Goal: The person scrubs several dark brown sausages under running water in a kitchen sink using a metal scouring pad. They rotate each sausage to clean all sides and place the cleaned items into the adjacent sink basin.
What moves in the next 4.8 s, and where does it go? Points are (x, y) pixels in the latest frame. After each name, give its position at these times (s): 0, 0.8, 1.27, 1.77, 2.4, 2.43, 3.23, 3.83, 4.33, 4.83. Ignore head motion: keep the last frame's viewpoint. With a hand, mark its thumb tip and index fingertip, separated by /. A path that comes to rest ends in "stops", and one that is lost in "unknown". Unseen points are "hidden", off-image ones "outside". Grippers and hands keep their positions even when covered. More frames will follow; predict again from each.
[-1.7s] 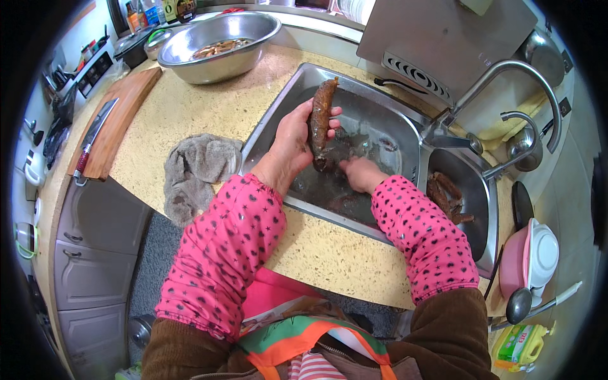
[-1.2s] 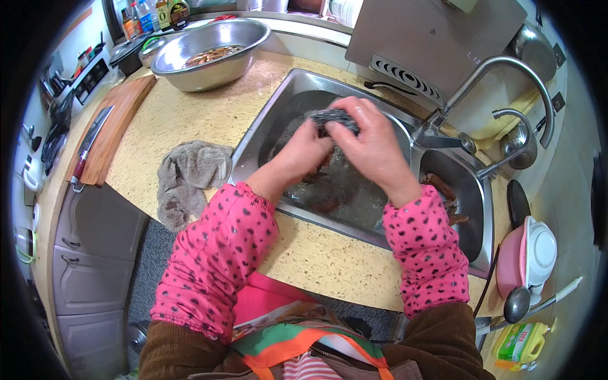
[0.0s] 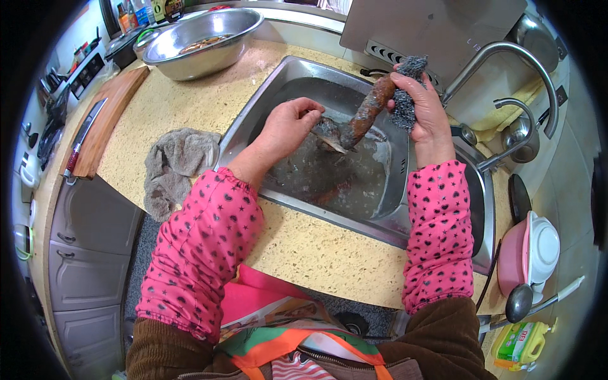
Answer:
linked dark brown sausages: (359, 123) (351, 108) (345, 98) (340, 98) (346, 99) (346, 98) (351, 106) (338, 101) (318, 116) (325, 110)
metal scouring pad: (407, 93) (403, 98) (400, 100) (397, 101) (400, 102) (400, 102) (400, 102) (392, 112) (358, 146) (357, 125)
tan string tie: (332, 142) (331, 110) (335, 92) (285, 103) (296, 112) (296, 113) (341, 132) (329, 148) (354, 89) (333, 101)
left hand: (321, 110)/(321, 109) (333, 137)/(329, 120) (327, 115)/(323, 102) (317, 111)/(311, 107) (321, 115)/(322, 107) (321, 115)/(322, 106) (328, 128)/(332, 113) (337, 129)/(341, 118) (325, 113)/(320, 101) (332, 107)/(327, 96)
right hand: (396, 76)/(397, 67) (398, 77)/(399, 79) (397, 77)/(397, 80) (393, 80)/(394, 83) (397, 81)/(400, 84) (397, 81)/(400, 83) (396, 81)/(398, 84) (380, 74)/(382, 78) (336, 135)/(333, 129) (340, 101)/(343, 96)

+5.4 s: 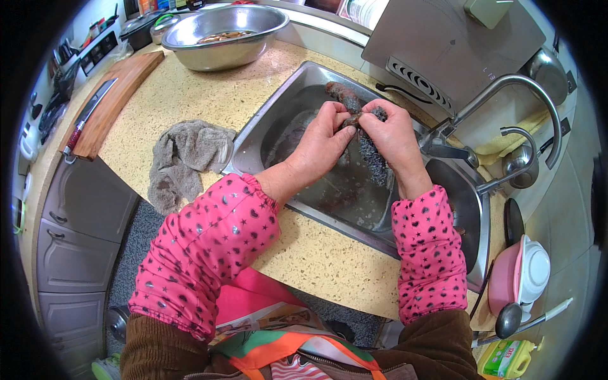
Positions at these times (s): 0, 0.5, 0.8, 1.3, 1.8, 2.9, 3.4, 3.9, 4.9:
linked dark brown sausages: (349, 103) (349, 104) (349, 107) (349, 112) (347, 122) (347, 165) (346, 176) (346, 173) (345, 166)
metal scouring pad: (373, 152) (378, 153) (380, 153) (382, 157) (380, 158) (371, 168) (363, 170) (365, 171) (366, 165)
tan string tie: (352, 121) (355, 124) (356, 124) (355, 126) (354, 130) (341, 155) (329, 152) (333, 138) (339, 136)
left hand: (352, 128)/(349, 114) (351, 133)/(347, 117) (350, 134)/(346, 118) (349, 136)/(345, 120) (350, 132)/(347, 114) (335, 136)/(342, 118) (327, 131)/(335, 117) (327, 135)/(335, 130) (336, 137)/(335, 130)
right hand: (363, 116)/(363, 115) (364, 119)/(362, 118) (365, 118)/(362, 119) (364, 125)/(363, 125) (362, 129)/(361, 128) (346, 141)/(343, 123) (341, 140)/(344, 124) (342, 139)/(346, 124) (341, 142)/(340, 128)

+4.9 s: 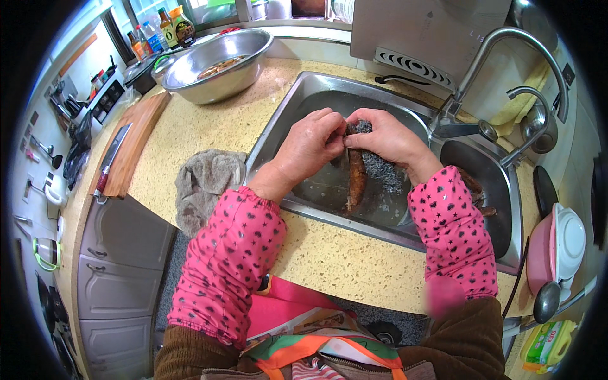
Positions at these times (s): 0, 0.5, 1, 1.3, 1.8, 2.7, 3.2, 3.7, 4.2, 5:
linked dark brown sausages: (355, 166) (360, 154) (378, 125) (382, 119) (348, 132) (327, 142) (336, 150) (333, 126) (329, 140) (325, 137)
metal scouring pad: (377, 161) (383, 157) (401, 147) (407, 149) (375, 151) (335, 141) (343, 115) (340, 113) (336, 111) (343, 143)
tan string tie: (344, 138) (348, 124) (354, 121) (323, 116) hidden hidden hidden hidden hidden hidden
left hand: (340, 140)/(337, 133) (333, 135)/(330, 128) (325, 134)/(323, 130) (306, 121)/(301, 118) (360, 160)/(356, 154) (328, 116)/(340, 126) (334, 127)/(348, 128) (324, 115)/(343, 123) (326, 122)/(338, 128) (322, 119)/(332, 127)
right hand: (347, 143)/(345, 130) (359, 127)/(352, 112) (388, 110)/(385, 100) (395, 113)/(392, 105) (359, 109)/(361, 109) (340, 123)/(341, 112) (347, 117)/(351, 113) (360, 194)/(348, 186) (340, 119)/(340, 109) (338, 117)/(340, 108)

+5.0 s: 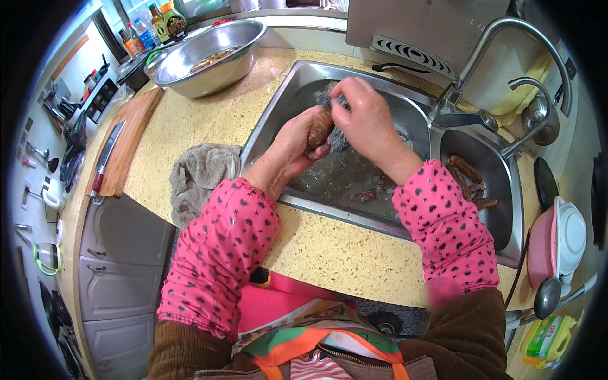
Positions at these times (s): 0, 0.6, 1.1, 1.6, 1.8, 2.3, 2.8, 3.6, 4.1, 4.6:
linked dark brown sausages: (320, 127) (307, 110) (343, 127) (364, 111) (361, 105) (329, 106) (307, 114) (322, 99) (310, 126) (309, 101)
metal scouring pad: (338, 133) (322, 186) (361, 153) (356, 144) (360, 140) (356, 139) (341, 147) (313, 160) (339, 97) hidden
left hand: (316, 109)/(327, 117) (298, 102)/(314, 109) (350, 117)/(355, 126) (333, 114)/(334, 106) (338, 117)/(346, 105) (318, 101)/(331, 111) (292, 94)/(311, 104) (310, 99)/(321, 106) (318, 104)/(318, 103) (317, 112)/(305, 92)
right hand: (333, 106)/(335, 97) (316, 157)/(313, 148) (335, 133)/(331, 89) (346, 117)/(336, 113) (343, 109)/(333, 120) (339, 118)/(344, 115) (361, 151)/(355, 141) (309, 157)/(303, 144) (342, 88)/(350, 73) (365, 167)/(358, 157)

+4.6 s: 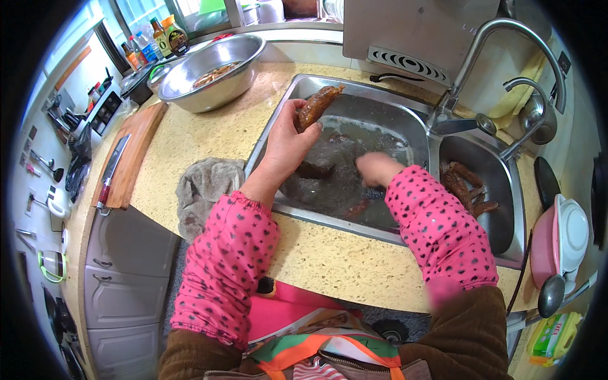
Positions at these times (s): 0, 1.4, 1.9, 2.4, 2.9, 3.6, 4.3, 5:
linked dark brown sausages: (313, 114) (293, 142) (316, 131) (333, 130) (339, 141) (305, 135) (334, 139) (326, 146)
metal scouring pad: hidden (337, 190) (352, 181) (365, 168) (369, 156) (357, 190) (354, 122) (340, 152)
left hand: (320, 124)/(308, 106) (262, 89)/(280, 104) (287, 100)/(302, 99) (326, 120)/(324, 99) (330, 117)/(344, 119) (326, 120)/(319, 134) (340, 155)/(338, 151) (334, 160)/(333, 152)
right hand: (369, 177)/(361, 167) (323, 189)/(323, 164) (333, 176)/(323, 163) (338, 153)/(324, 142) (338, 126)/(324, 131) (362, 190)/(348, 173) (349, 114)/(354, 106) (330, 131)/(337, 125)

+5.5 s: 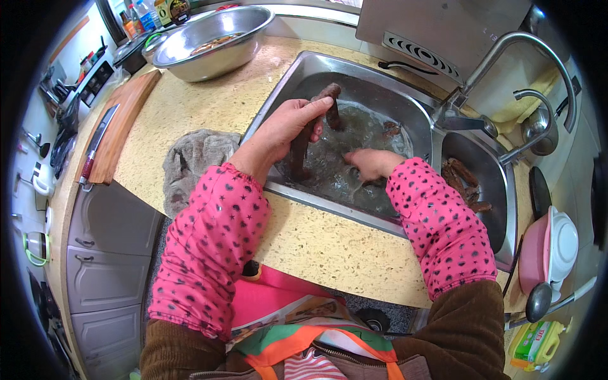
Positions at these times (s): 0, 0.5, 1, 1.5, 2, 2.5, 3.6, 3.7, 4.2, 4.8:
linked dark brown sausages: (308, 128) (334, 134) (339, 113) (336, 93) (329, 119) (311, 115) (301, 143) (297, 143) (299, 118) (297, 127)
metal scouring pad: (343, 131) (345, 127) (367, 124) (376, 119) (352, 115) (363, 138) (305, 121) (302, 124) (309, 154) (325, 121)
left hand: (332, 106)/(323, 118) (334, 148)/(325, 135) (345, 131)/(336, 128) (326, 106)/(321, 100) (346, 119)/(344, 110) (320, 92)/(325, 96) (292, 84)/(312, 95) (290, 86)/(309, 95) (290, 89)/(311, 98) (281, 80)/(303, 90)
right hand: (364, 173)/(351, 162) (349, 122)/(345, 110) (365, 118)/(360, 101) (366, 100)/(364, 95) (351, 95)/(350, 85) (363, 120)/(366, 113) (311, 127)/(304, 114) (312, 128)/(306, 118) (308, 152)/(307, 138) (322, 116)/(330, 99)

